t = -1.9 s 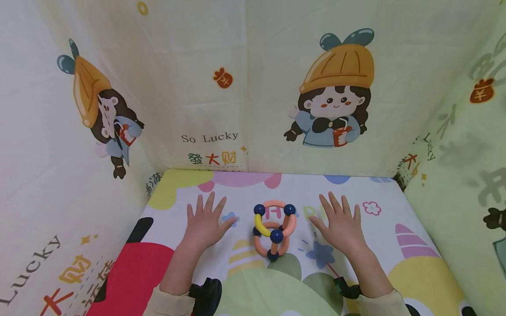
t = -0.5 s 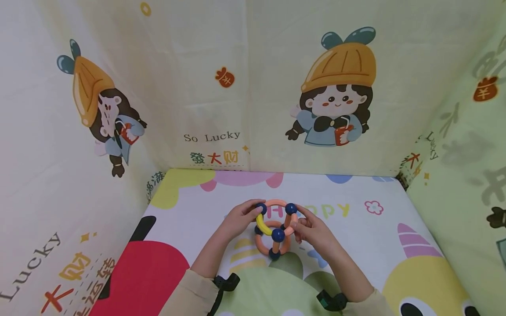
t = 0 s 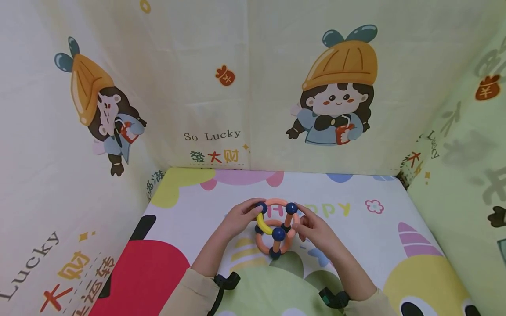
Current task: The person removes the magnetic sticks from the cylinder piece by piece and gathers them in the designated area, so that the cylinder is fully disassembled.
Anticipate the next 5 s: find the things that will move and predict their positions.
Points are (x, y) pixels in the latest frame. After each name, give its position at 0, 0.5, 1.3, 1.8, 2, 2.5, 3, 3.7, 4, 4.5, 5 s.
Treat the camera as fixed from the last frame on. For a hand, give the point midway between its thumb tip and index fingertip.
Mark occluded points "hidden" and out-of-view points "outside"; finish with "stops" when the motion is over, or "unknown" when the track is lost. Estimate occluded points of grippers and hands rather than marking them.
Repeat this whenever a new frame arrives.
curved pink magnetic stick: (296, 224) (297, 222) (300, 221) (301, 221) (301, 221) (301, 221) (307, 217) (323, 214) (323, 215) (322, 214) (319, 213)
right hand: (293, 216) (294, 216) (297, 219) (298, 218) (299, 218) (299, 218) (307, 210) (326, 207) (329, 208) (330, 210) (321, 208)

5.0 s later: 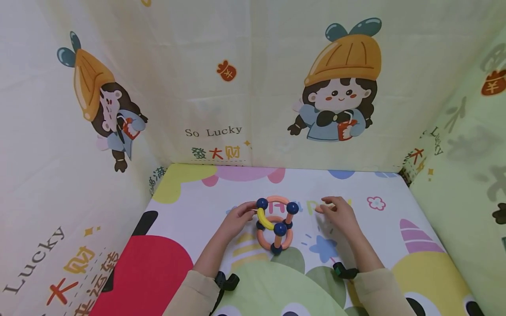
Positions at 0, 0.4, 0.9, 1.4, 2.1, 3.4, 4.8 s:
dark blue magnetic ball: (293, 208) (293, 208) (293, 208) (293, 210) (290, 219) stops
straight pink magnetic stick: (289, 218) (289, 218) (289, 218) (290, 221) (288, 229) stops
left hand: (257, 208) (259, 219) (263, 225) (263, 225) (263, 219) (264, 243) (265, 244)
right hand: (323, 205) (292, 221) (286, 227) (287, 229) (286, 237) (288, 200) (282, 201)

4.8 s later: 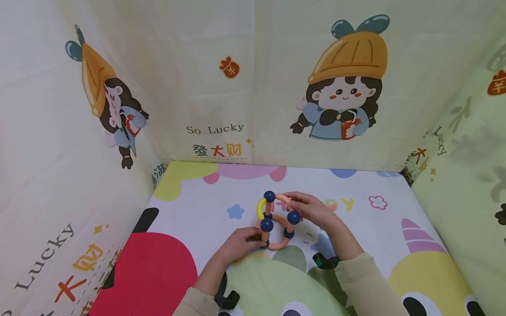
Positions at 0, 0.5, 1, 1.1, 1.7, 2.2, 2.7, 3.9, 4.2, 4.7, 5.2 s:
dark blue magnetic ball: (293, 217) (293, 217) (293, 217) (293, 217) (294, 216) (297, 213) (296, 212) (325, 199) stops
right hand: (285, 200) (285, 202) (299, 202) (299, 207) (289, 218) (292, 216) (292, 214) (326, 199) (326, 201) (329, 199) (306, 213)

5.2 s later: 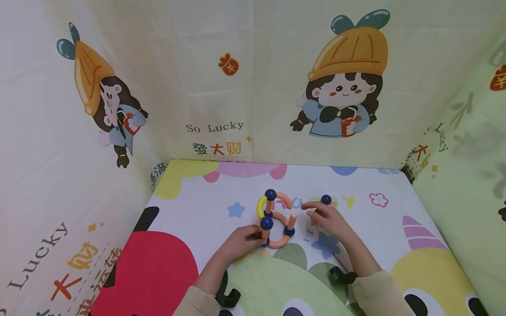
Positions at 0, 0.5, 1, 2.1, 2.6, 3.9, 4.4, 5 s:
straight pink magnetic stick: (292, 221) (292, 221) (291, 221) (316, 214) (327, 214) (334, 217) stops
right hand: (306, 211) (293, 221) (291, 227) (318, 217) (328, 214) (292, 221) (277, 218) (282, 222)

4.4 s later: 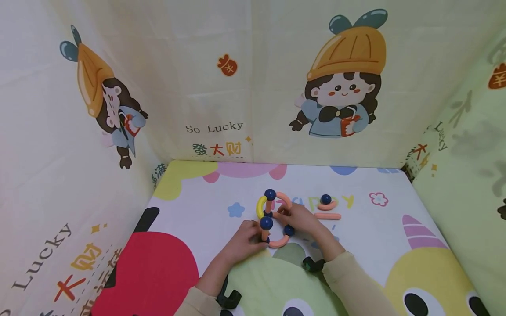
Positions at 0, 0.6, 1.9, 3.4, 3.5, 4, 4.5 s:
curved pink magnetic stick: (285, 197) (291, 202) (295, 214) (291, 217) (294, 216) (317, 219) (331, 222)
left hand: (268, 243) (265, 239) (260, 228) stops
right hand: (277, 218) (282, 222) (297, 212) (295, 220) (298, 219) (321, 221) (336, 224)

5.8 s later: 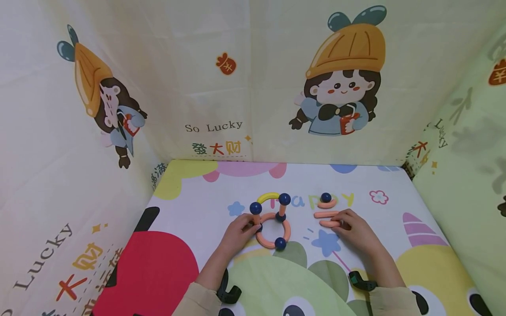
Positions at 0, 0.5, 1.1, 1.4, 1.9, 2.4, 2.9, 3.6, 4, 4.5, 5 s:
left hand: (259, 226) (260, 226) (257, 214) (257, 207) (262, 207) (262, 208) (260, 210) (258, 208) (260, 210) (261, 208) (260, 205)
right hand: (333, 226) (332, 221) (302, 200) (284, 198) (269, 195) (268, 197) (269, 196) (278, 195) (285, 210) (283, 220) (282, 220)

